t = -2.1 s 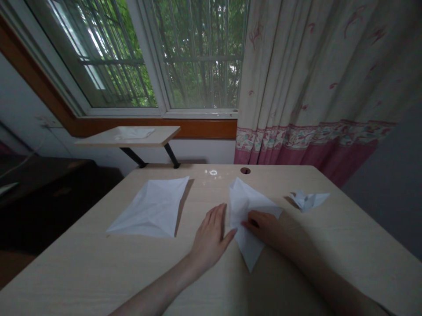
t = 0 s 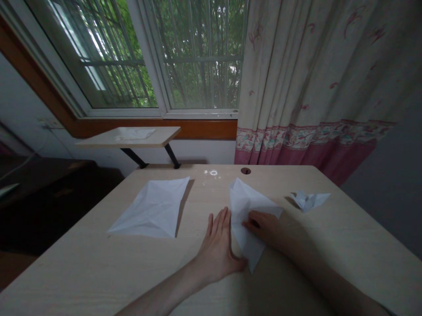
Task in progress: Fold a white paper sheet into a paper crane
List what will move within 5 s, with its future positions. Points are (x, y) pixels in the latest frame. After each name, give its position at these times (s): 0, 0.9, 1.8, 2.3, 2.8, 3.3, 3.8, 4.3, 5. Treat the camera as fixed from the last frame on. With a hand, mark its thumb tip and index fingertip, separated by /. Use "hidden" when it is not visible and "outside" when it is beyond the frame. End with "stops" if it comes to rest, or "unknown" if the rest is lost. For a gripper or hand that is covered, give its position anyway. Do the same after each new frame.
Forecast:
white origami paper sheet: (251, 219) (252, 220) (247, 221) (241, 219) (238, 219) (238, 218) (240, 217) (239, 217) (239, 221)
left hand: (242, 262)/(233, 212) (251, 276)/(234, 211) (223, 221)/(225, 206) (221, 212)/(222, 214) (217, 209)/(215, 206) (216, 213)/(211, 207) (214, 212)/(210, 208) (210, 214)/(208, 191) (208, 212)/(206, 197)
right hand: (246, 222)/(252, 229) (246, 222)/(253, 229) (247, 221)/(241, 215) (248, 221)/(240, 215) (254, 220)/(239, 217) (255, 215)/(245, 210) (255, 208)/(265, 187) (254, 206)/(269, 184) (271, 205)/(277, 186)

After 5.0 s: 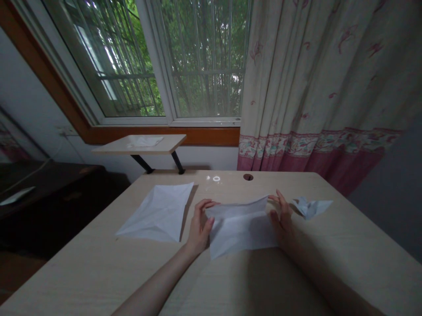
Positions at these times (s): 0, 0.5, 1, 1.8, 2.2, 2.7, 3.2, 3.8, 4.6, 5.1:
white origami paper sheet: (241, 226) (243, 232) (243, 235) (241, 240) (241, 240) (241, 240) (241, 240) (240, 240) (241, 234) (240, 233)
left hand: (212, 217)/(210, 202) (209, 222)/(229, 226) (231, 229)/(237, 231) (239, 250)/(241, 228) (239, 246)/(240, 224) (240, 244)/(239, 222) (238, 243)/(234, 221) (238, 243)/(234, 220) (239, 259)/(242, 227) (237, 255)/(242, 229)
right hand: (273, 211)/(279, 192) (278, 213)/(270, 203) (270, 212)/(265, 211) (256, 223)/(248, 218) (252, 229)/(244, 216) (250, 231)/(240, 217) (248, 233)/(241, 216) (247, 233)/(240, 216) (249, 227)/(246, 212) (250, 227)/(245, 216)

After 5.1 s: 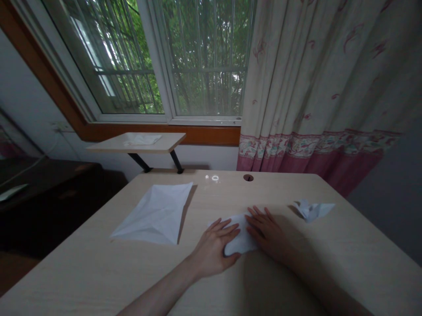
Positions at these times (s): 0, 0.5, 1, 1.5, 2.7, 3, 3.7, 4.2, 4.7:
white origami paper sheet: (240, 235) (239, 230) (239, 229) (240, 230) (239, 242) (238, 251) (242, 240) (245, 241) (245, 236)
left hand: (237, 258)/(242, 231) (235, 251)/(238, 220) (235, 248)/(239, 222) (238, 246)/(238, 237) (224, 229)/(230, 226) (221, 228)/(225, 222) (221, 229)/(229, 226) (231, 239)/(236, 232) (231, 241)/(236, 228)
right hand: (250, 230)/(245, 218) (248, 246)/(244, 221) (249, 241)/(244, 221) (250, 238)/(245, 222) (264, 236)/(249, 228) (266, 238)/(249, 234) (263, 222)/(252, 209) (265, 219)/(257, 209) (265, 214)/(261, 207)

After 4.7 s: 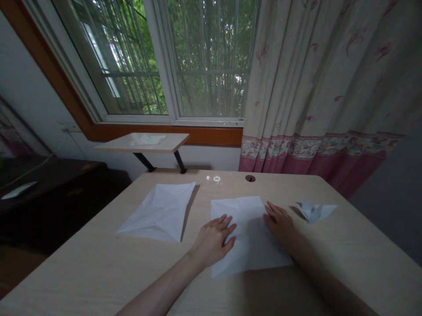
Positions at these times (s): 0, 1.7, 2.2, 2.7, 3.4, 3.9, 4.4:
white origami paper sheet: (247, 235) (252, 244) (252, 247) (248, 249) (240, 251) (235, 247) (236, 240)
left hand: (233, 240)/(237, 227) (245, 254)/(241, 223) (245, 256)/(241, 219) (220, 214)/(224, 205) (208, 208)/(211, 202) (211, 210)/(215, 206) (213, 213)/(218, 209)
right hand: (267, 215)/(262, 207) (269, 214)/(262, 199) (263, 221)/(256, 202) (260, 229)/(253, 208) (246, 250)/(234, 233) (244, 250)/(234, 233) (249, 239)/(240, 228)

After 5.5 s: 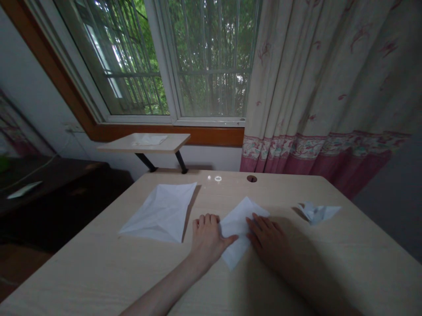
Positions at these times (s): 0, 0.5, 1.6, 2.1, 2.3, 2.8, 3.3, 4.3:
white origami paper sheet: (240, 230) (241, 230) (247, 216) (243, 218) (242, 218) (242, 219) (242, 221) (240, 224)
left hand: (236, 236)/(219, 224) (227, 231)/(224, 218) (223, 224)/(227, 220) (218, 217)/(222, 209) (221, 220)/(222, 210) (221, 222)/(224, 215) (228, 225)/(228, 216) (229, 232)/(226, 233)
right hand: (253, 233)/(248, 220) (253, 231)/(249, 219) (271, 219)/(282, 200) (276, 217)/(274, 204) (276, 218)/(273, 205) (275, 221)/(271, 216) (275, 223)/(270, 219) (273, 228)/(267, 226)

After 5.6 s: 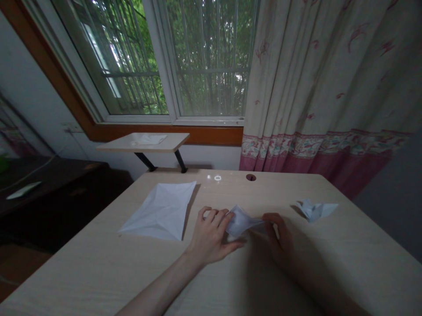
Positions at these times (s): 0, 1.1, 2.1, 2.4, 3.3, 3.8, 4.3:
white origami paper sheet: (241, 223) (246, 215) (246, 219) (248, 221) (245, 219) (245, 220) (243, 229)
left hand: (245, 244)/(235, 216) (219, 226)/(235, 212) (224, 221)/(232, 215) (230, 228)/(237, 217) (232, 238)/(246, 220) (231, 237)/(245, 219) (234, 226)/(231, 210)
right hand: (270, 223)/(265, 222) (274, 218)/(271, 213) (270, 221)/(265, 213) (266, 225)/(257, 211) (260, 228)/(252, 215) (258, 230)/(249, 215) (258, 236)/(247, 222)

